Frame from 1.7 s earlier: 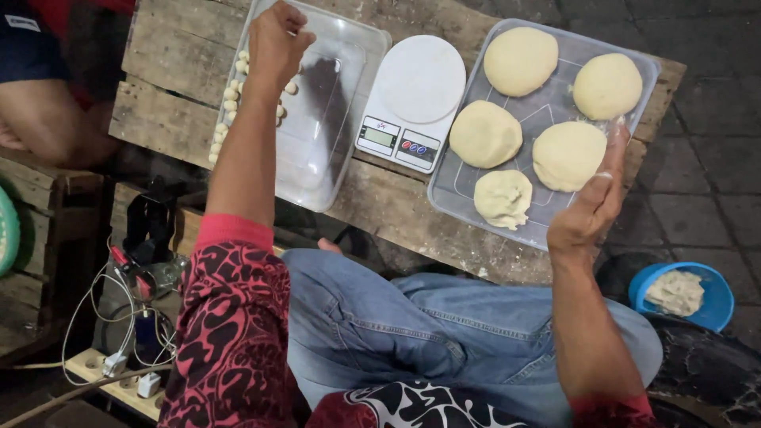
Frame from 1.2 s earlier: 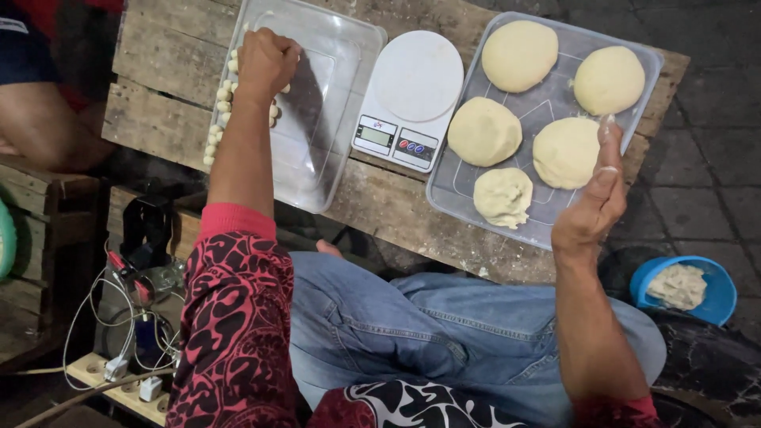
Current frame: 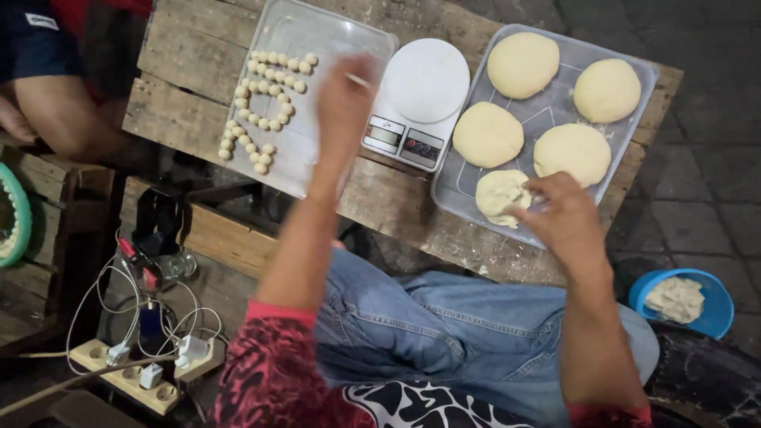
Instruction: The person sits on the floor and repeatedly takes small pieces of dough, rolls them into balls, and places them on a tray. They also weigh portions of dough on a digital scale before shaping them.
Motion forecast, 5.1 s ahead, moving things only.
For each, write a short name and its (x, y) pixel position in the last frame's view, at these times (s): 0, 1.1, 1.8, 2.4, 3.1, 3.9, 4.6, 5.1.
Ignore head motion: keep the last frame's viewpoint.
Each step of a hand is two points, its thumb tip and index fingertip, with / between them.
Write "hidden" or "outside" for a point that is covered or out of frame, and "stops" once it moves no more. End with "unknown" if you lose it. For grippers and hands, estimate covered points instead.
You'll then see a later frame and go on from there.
left hand: (365, 89)/(368, 67) (490, 196)/(498, 184) (242, 60)/(225, 71) (243, 62)/(235, 72) (261, 54)/(260, 51) (274, 57)/(272, 47) (289, 64)/(287, 51) (300, 72)/(299, 52)

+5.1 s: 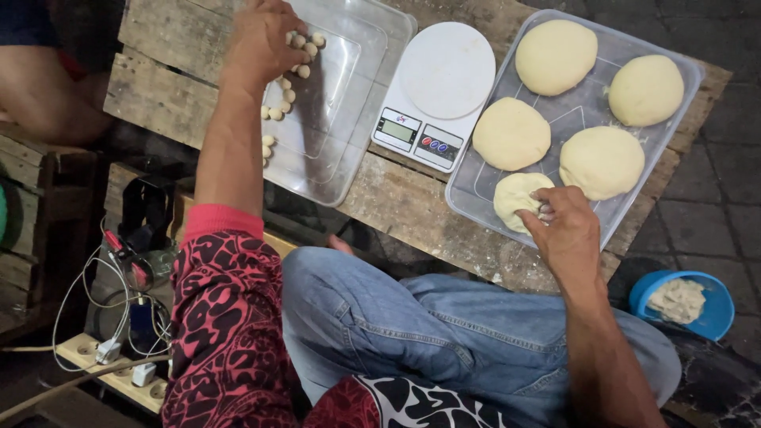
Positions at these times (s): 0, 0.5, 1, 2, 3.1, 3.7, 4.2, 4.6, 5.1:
small piece of dough: hidden hidden hidden hidden (546, 210) (555, 187) (542, 165) (551, 174) (558, 175)
left hand: (303, 54)/(302, 31) (311, 44)/(300, 34) outside/(188, 19) (400, 144)/(411, 107) (535, 208)/(537, 200) (545, 218)/(543, 187) (551, 179)/(545, 156) (547, 178)/(553, 166) (554, 185)/(554, 163)
right hand: (521, 216)/(536, 196) (521, 216)/(536, 197) (523, 216)/(537, 196) (531, 213)/(536, 198) (534, 212)/(549, 200) (576, 197)/(583, 178) (590, 196)/(587, 153) (565, 183)/(578, 167) (576, 184)/(591, 169)

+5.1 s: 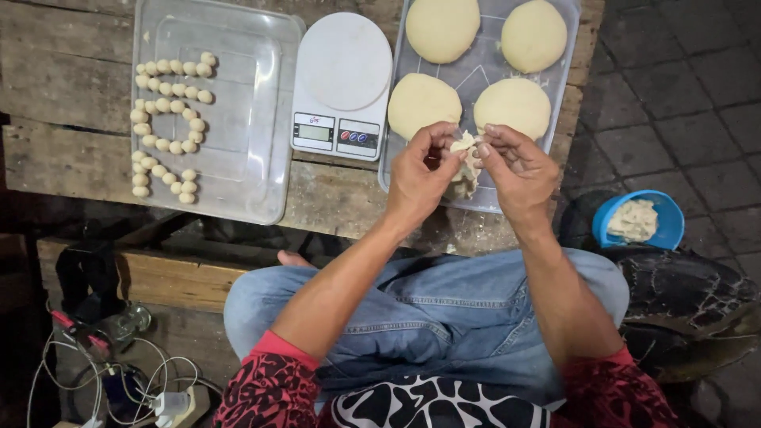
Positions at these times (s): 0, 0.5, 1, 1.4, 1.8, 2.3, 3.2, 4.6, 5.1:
small piece of dough: (464, 143) (463, 150) (417, 121) (344, 73) (339, 75) (367, 85) (456, 150) (463, 151) (452, 145)
left hand: (461, 152)/(456, 132) (461, 160)/(463, 145) (416, 126)/(420, 110) (341, 80)/(334, 71) (312, 75)/(305, 50) (369, 88)/(366, 90) (459, 156)/(453, 147) (453, 150)/(451, 145) (458, 142)/(452, 141)
right hand: (483, 146)/(492, 128) (469, 150)/(478, 143) (502, 131)/(506, 123) (458, 173)/(459, 163) (483, 171)/(473, 153) (469, 162)/(470, 153) (461, 157)/(465, 148) (464, 158)/(467, 144) (447, 152)/(453, 142)

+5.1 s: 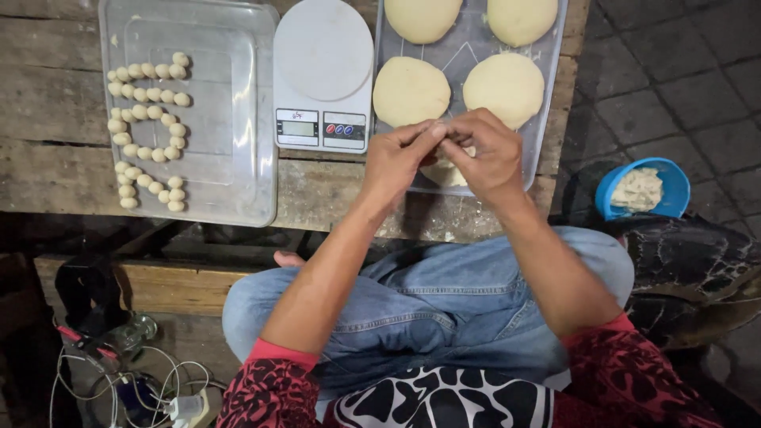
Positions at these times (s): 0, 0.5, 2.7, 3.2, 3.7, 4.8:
small piece of dough: (442, 128) (449, 137) hidden hidden hidden (166, 55)
left hand: (448, 124)/(442, 123) (443, 128)/(446, 130) (459, 192)/(454, 181) (449, 131)/(480, 113) (466, 159)/(481, 143) (169, 53)/(162, 47)
right hand: (437, 136)/(442, 125) (457, 139)/(463, 123) (451, 200)/(460, 132) (434, 222)/(450, 163) (475, 160)/(500, 83) (502, 127)/(497, 80)

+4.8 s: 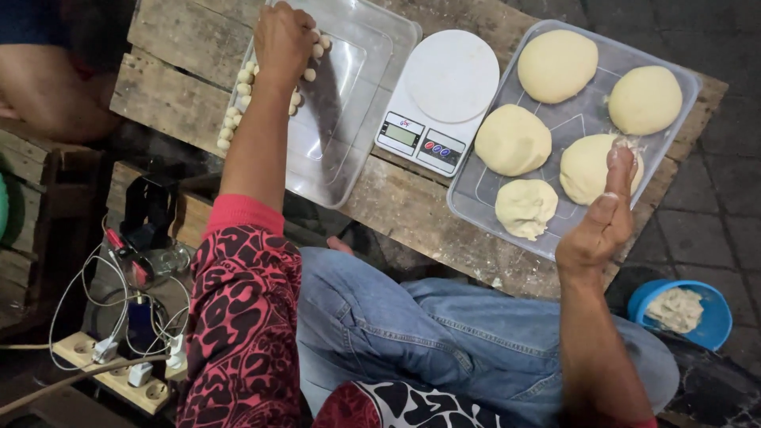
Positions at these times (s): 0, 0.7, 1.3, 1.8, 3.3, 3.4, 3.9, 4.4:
small piece of dough: hidden hidden hidden hidden (559, 201) (558, 200) (581, 186) (543, 169)
left hand: (312, 33)/(308, 26) (272, 34)/outside (504, 183)/(511, 160) (504, 213)/(518, 192) (549, 214)/(559, 190) (543, 211)/(548, 197) (519, 208)/(537, 189) (551, 195)/(542, 160)
right hand: (613, 198)/(618, 156) (579, 190)/(579, 181) (522, 222)/(537, 196) (520, 217)/(521, 206) (556, 208)/(576, 193) (553, 206)/(576, 194) (599, 203)/(603, 182) (616, 209)/(592, 154)

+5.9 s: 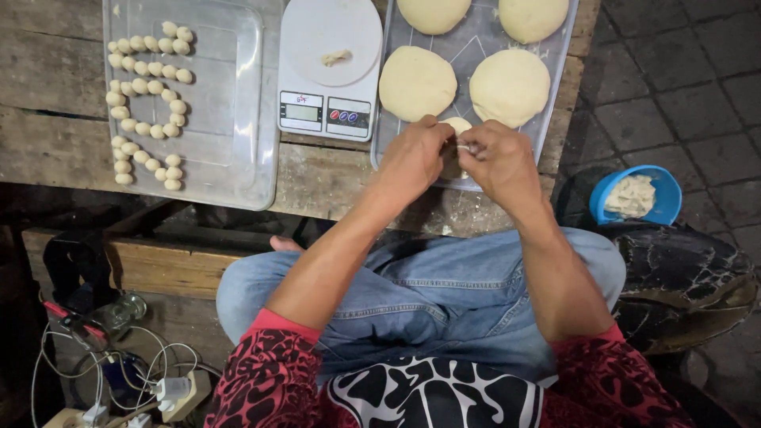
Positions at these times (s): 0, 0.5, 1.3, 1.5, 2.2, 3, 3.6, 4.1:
small piece of dough: (337, 57) (337, 57) (345, 56) (339, 58) (444, 102) (462, 101) (456, 116) (460, 113)
left hand: (436, 157)/(450, 141) (438, 137)/(449, 126) (341, 55)/(335, 41) (331, 59)/(331, 45) (438, 106)/(437, 91) (463, 99)/(462, 101) (457, 107)/(460, 108) (457, 107)/(457, 100)
right hand: (457, 153)/(459, 142) (467, 137)/(469, 125) (465, 124)/(463, 108) (458, 128)/(456, 113) (454, 120)/(461, 100) (465, 115)/(472, 96) (461, 123)/(474, 103) (457, 119)/(466, 109)

